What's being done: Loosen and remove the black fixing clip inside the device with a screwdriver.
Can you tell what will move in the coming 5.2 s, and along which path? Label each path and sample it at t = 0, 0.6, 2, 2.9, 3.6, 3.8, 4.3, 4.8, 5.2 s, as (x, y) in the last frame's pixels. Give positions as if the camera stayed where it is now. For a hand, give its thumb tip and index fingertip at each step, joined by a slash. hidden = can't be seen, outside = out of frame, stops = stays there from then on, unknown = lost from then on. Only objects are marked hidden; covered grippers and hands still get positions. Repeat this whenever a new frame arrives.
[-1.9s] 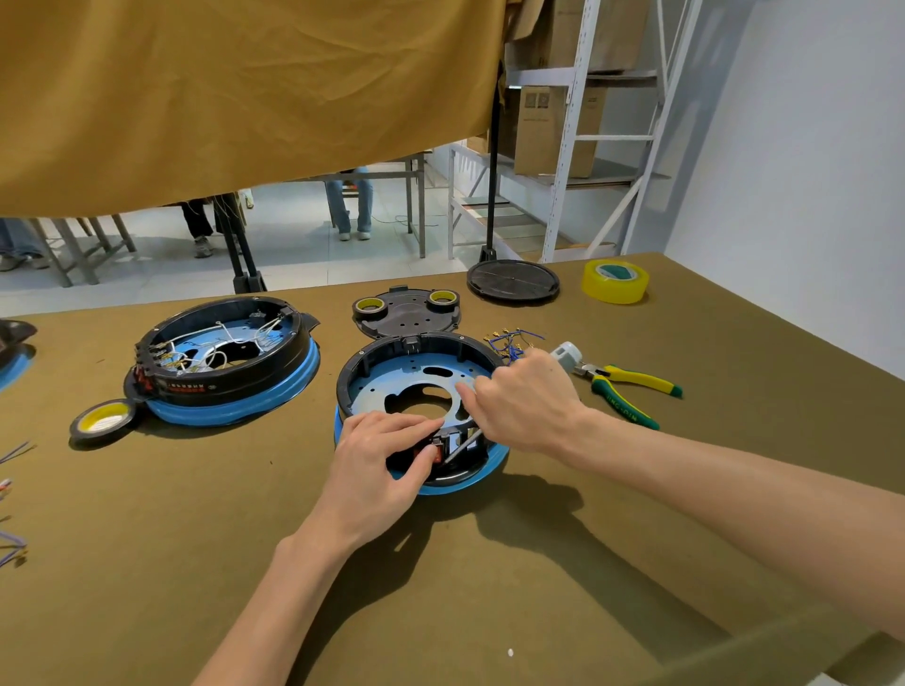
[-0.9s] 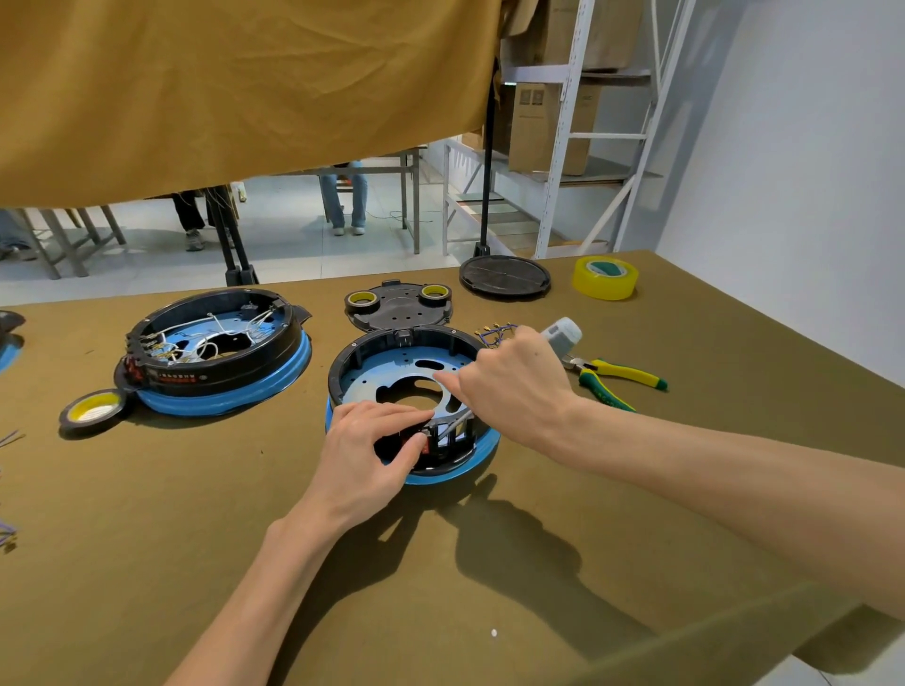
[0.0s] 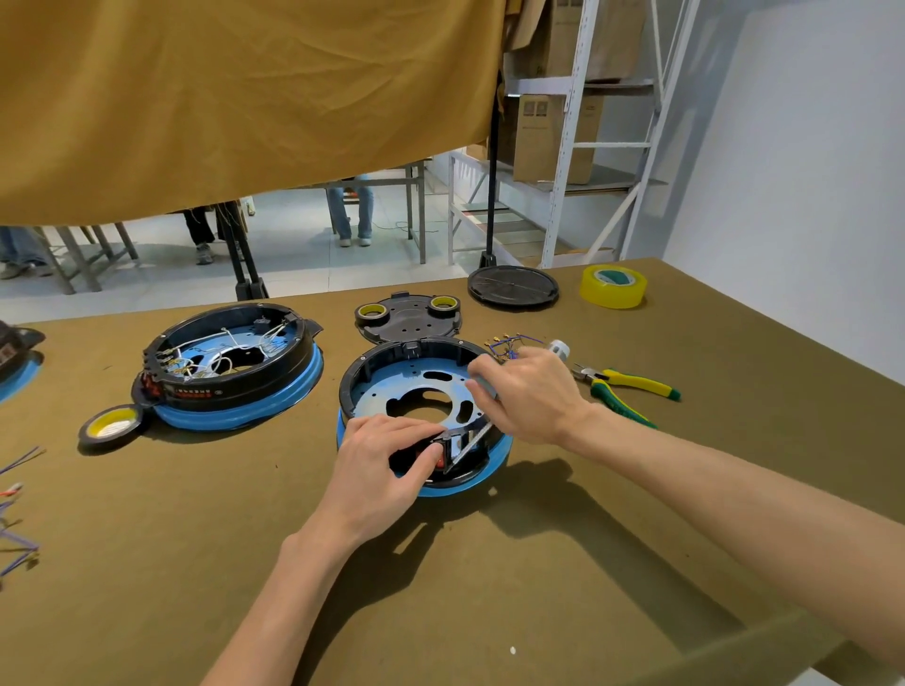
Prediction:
gray-handled screwdriver: (506, 405) (518, 473) (524, 466) (514, 466) (511, 425) (510, 421) (513, 416) (509, 412) (506, 414)
red and black rocker switch: (441, 457) (441, 457) (544, 397) (559, 388) hidden hidden hidden hidden hidden
left hand: (435, 441)/(442, 418) (442, 442)/(446, 421) (431, 432)/(440, 411) (424, 444)/(423, 420) (414, 446)/(418, 425) stops
right hand: (470, 375)/(480, 383) (493, 441)/(502, 429) (537, 402)/(546, 402) (504, 444)/(509, 442) (509, 390)/(548, 433) (510, 385)/(549, 426) (512, 379)/(551, 417) stops

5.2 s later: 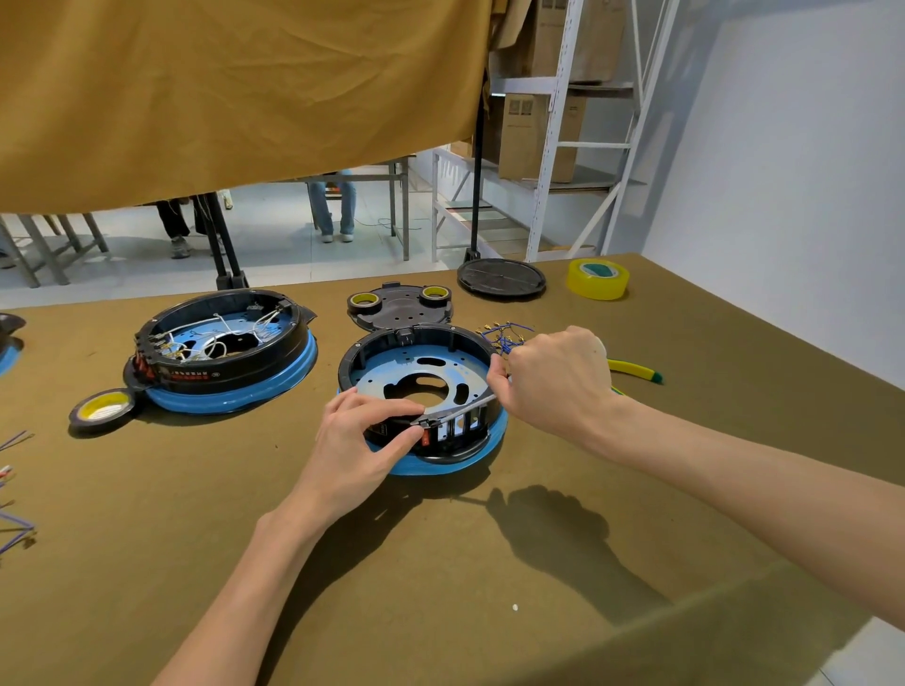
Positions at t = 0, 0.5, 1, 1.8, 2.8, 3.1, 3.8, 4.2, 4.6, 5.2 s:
gray-handled screwdriver: (505, 389) (499, 383) (495, 375) (458, 357) (481, 372) (479, 374) (476, 373) (540, 411) (531, 433) (568, 409)
right hand: (507, 355)/(545, 385) (491, 343)/(535, 371) (489, 340)/(526, 365) (433, 340)/(462, 357) (456, 342)/(493, 368) (457, 339)/(489, 366) (454, 340)/(484, 367) (518, 380)/(545, 406) (506, 405)/(515, 410) (421, 439)/(440, 452)

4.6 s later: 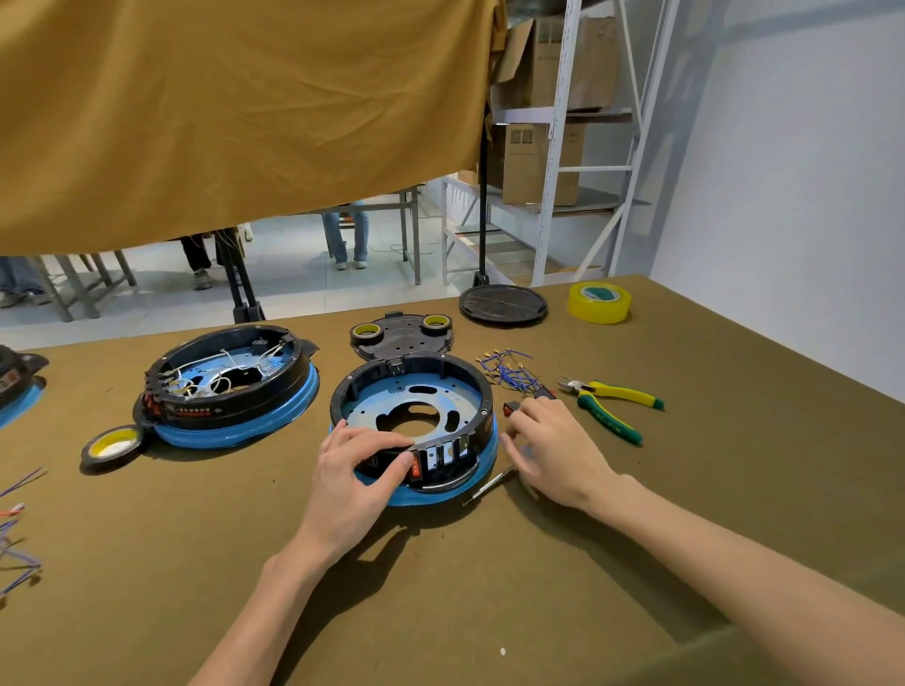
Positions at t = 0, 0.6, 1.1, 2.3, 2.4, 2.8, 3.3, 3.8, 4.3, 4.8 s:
round black and blue device housing: (413, 429) (412, 426) (415, 429) (403, 468) (414, 461) (412, 444) (428, 443) stops
gray-handled screwdriver: (516, 468) (537, 456) stops
red and black rocker switch: (416, 465) (425, 474) (558, 393) (565, 405) stops
black fixing clip: (394, 366) (394, 366) (394, 366) (394, 366) (394, 366) (394, 366) (458, 469) (451, 466) (454, 463) (451, 456)
left hand: (402, 452)/(408, 438) (402, 445)/(410, 434) (410, 447)/(409, 446) (461, 481)/(443, 466) (426, 478)/(412, 459) (480, 466)/(467, 439) (454, 462)/(457, 445) (445, 457)/(450, 440) (443, 457)/(450, 438) (438, 452)/(446, 431)
right hand: (498, 436)/(509, 441) (409, 475)/(428, 487) (554, 393)/(573, 398) (466, 397)/(448, 377) (474, 401)/(461, 382) (465, 411)/(459, 433) (465, 439)/(477, 472) (455, 438)/(471, 469) (459, 434)/(476, 468) (451, 429)/(478, 459)

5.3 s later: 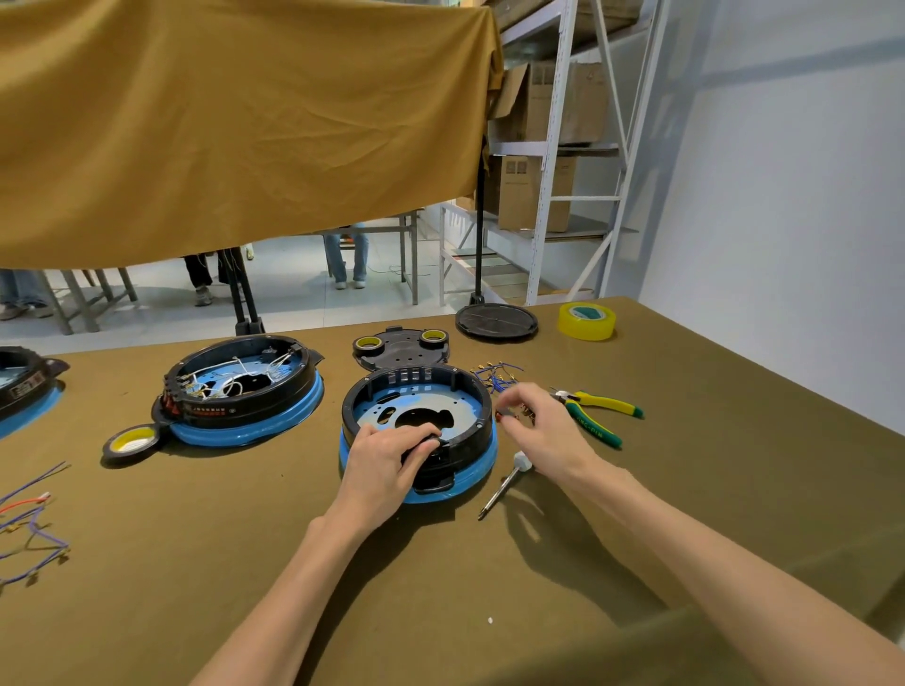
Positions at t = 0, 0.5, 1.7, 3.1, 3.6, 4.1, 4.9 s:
gray-handled screwdriver: (519, 464) (543, 470) (499, 452) (551, 472) (547, 455) (560, 443) (560, 443)
black fixing clip: (433, 444) (435, 441) (444, 445) (438, 436) (443, 434) (430, 434) (542, 405)
left hand: (435, 437)/(439, 423) (433, 432)/(439, 421) (432, 441)/(436, 424) (429, 438)/(431, 417) (430, 439)/(431, 414) (421, 451)/(423, 416) (419, 454)/(425, 430)
right hand: (500, 421)/(490, 410) (531, 475)/(534, 472) (465, 447)/(482, 458) (534, 472)/(548, 479) (530, 458)/(523, 442) (427, 437)/(431, 422) (542, 412)/(533, 399)

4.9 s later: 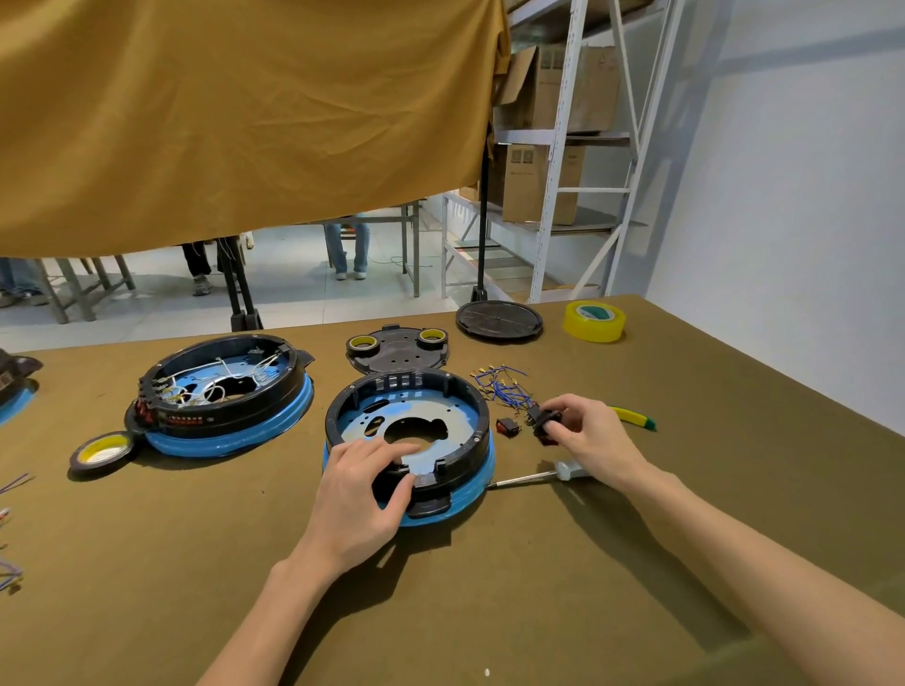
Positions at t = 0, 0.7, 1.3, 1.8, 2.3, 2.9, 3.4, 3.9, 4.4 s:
round black and blue device housing: (410, 446) (407, 448) (412, 476) (413, 499) (408, 488) (405, 492) (405, 498) (405, 491) (401, 492)
black fixing clip: (547, 420) hidden hidden hidden hidden (517, 431) stops
left hand: (412, 475)/(418, 447) (427, 486)/(423, 440) (347, 457)/(330, 417) (336, 454)/(342, 412) (331, 449)/(343, 407) (351, 468)/(348, 419) (352, 517)/(345, 429) (333, 465)/(342, 417) (332, 487)/(359, 468)
right hand: (548, 426)/(537, 411) (491, 406)/(491, 385) (470, 436)/(460, 393) (472, 419)/(448, 403) (470, 407)/(443, 387) (439, 467)/(447, 416) (469, 494)/(451, 419) (458, 420)/(444, 396) (457, 439)/(449, 411)

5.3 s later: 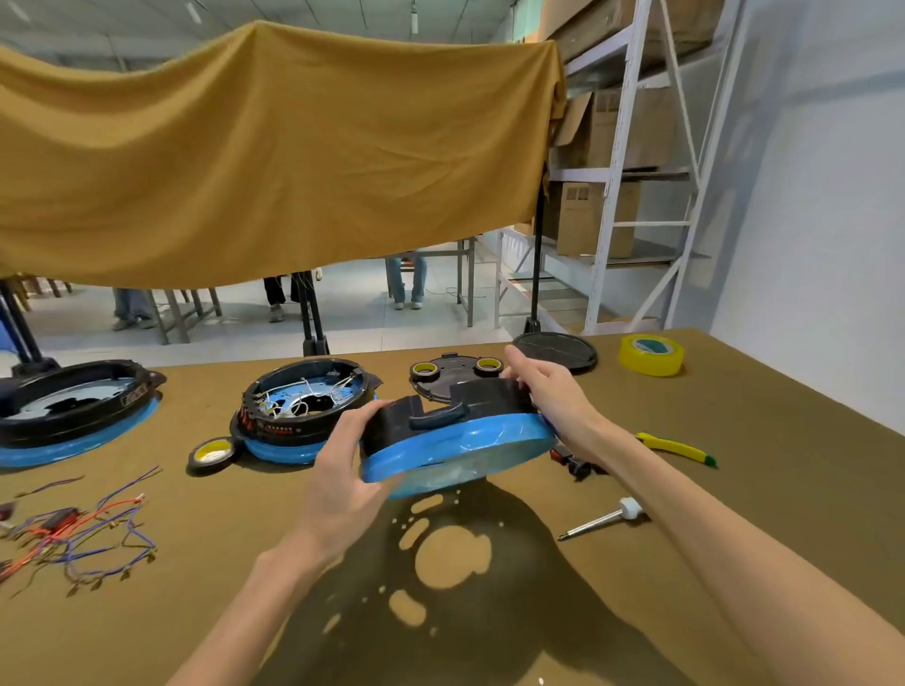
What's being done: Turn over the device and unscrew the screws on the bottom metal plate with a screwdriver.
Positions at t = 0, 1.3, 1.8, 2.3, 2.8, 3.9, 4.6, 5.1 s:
round black and blue device housing: (455, 437) (473, 484) (451, 456) (424, 425) (464, 434) (460, 471) (489, 407) (480, 466)
gray-handled screwdriver: (625, 511) (625, 511) (625, 511) (625, 511) (625, 511) (602, 496) (572, 446) (550, 486)
left hand: (418, 458)/(394, 402) (393, 417)/(402, 416) (369, 419)/(360, 416) (411, 426)/(376, 381) (496, 496)/(455, 419) (501, 502)/(504, 479) (510, 455)/(464, 383) (409, 427)/(426, 451)
right hand: (503, 349)/(494, 391) (512, 394)/(508, 403) (514, 483)/(514, 443) (474, 388)/(464, 390) (518, 426)/(505, 409) (589, 497)/(573, 481) (517, 395)/(518, 399) (510, 431)/(496, 442)

